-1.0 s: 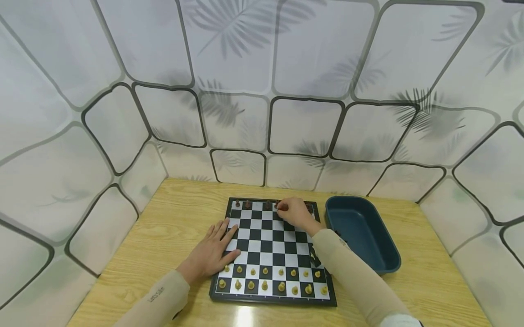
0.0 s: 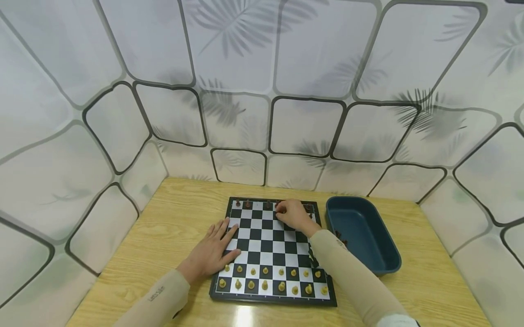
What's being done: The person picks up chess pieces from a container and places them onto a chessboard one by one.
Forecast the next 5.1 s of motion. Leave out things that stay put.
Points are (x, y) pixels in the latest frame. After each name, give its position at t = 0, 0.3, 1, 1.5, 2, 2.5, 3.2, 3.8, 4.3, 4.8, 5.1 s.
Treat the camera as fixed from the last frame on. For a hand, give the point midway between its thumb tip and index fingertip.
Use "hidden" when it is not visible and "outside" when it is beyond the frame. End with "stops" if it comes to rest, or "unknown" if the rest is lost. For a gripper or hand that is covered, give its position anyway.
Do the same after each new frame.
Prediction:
right hand: (276, 213) (275, 214) (281, 206) (304, 202) (333, 209) (343, 225) (340, 234) (339, 237) stops

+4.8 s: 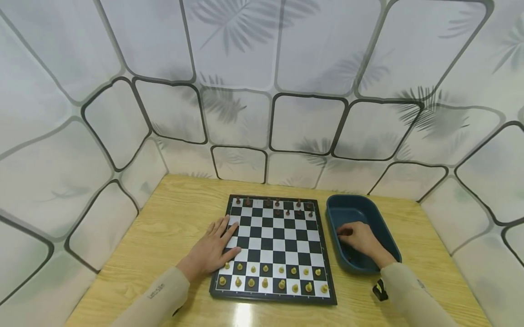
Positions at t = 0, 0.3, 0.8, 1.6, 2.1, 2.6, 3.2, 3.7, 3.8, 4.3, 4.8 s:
dark brown chess bishop: (341, 234) (342, 235) (344, 237) (346, 227) (343, 217) (333, 207) (310, 199) (297, 197) (296, 197) (291, 198) (289, 200)
right hand: (337, 236) (338, 236) (343, 237) (343, 228) (342, 216) (331, 205) (309, 197) (296, 194) (295, 194) (290, 195) (287, 199)

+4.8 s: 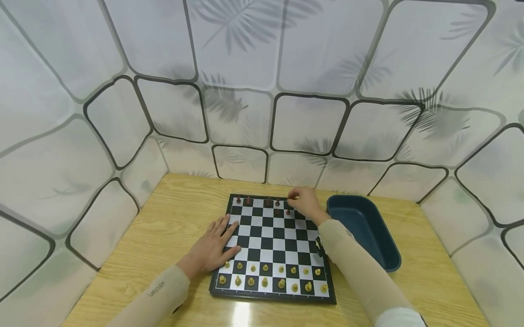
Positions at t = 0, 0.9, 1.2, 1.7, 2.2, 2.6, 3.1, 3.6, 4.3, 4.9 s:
right hand: (287, 199) (288, 204) (288, 203) (292, 195) (322, 193) (337, 206) (336, 219) (334, 226) stops

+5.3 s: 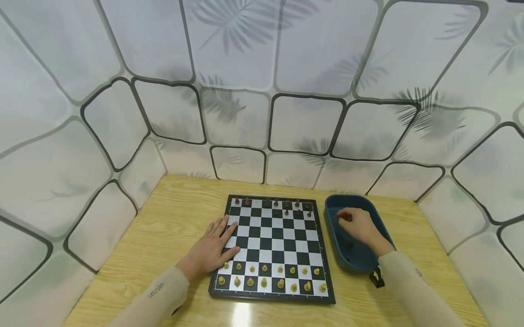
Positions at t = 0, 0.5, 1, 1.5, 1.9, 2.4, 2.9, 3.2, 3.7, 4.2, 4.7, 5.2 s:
dark brown chess bishop: (340, 218) (336, 208) (321, 200) (297, 196) (278, 194) (264, 195) (260, 198) (259, 199) stops
right hand: (336, 218) (334, 207) (319, 199) (295, 193) (276, 192) (262, 194) (257, 198) (256, 200) (256, 201) (256, 202) (257, 197) (275, 189)

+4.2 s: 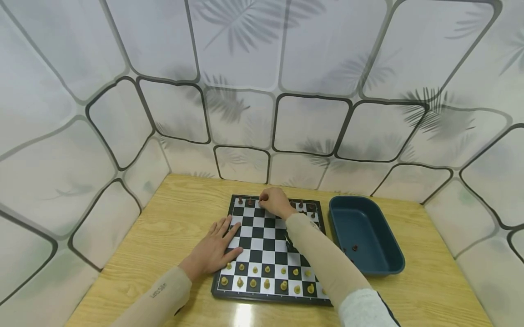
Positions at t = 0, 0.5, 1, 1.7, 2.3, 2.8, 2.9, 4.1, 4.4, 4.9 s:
right hand: (259, 202) (261, 197) (279, 190) (314, 193) (338, 208) (346, 227) (346, 231) (348, 246) stops

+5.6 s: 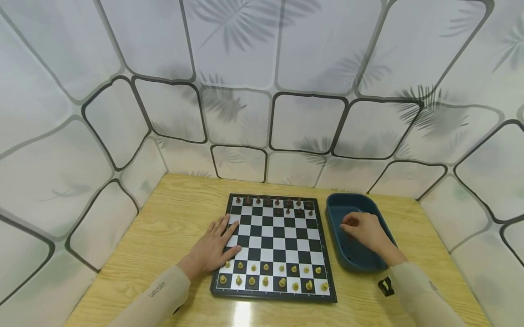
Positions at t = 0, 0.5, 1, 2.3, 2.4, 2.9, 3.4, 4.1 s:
dark brown chess pawn: (343, 225) (329, 215) (305, 206) (270, 206) (269, 207) (267, 210) stops
right hand: (341, 225) (327, 213) (303, 206) (269, 205) (268, 205) (266, 208) (266, 209) (274, 200)

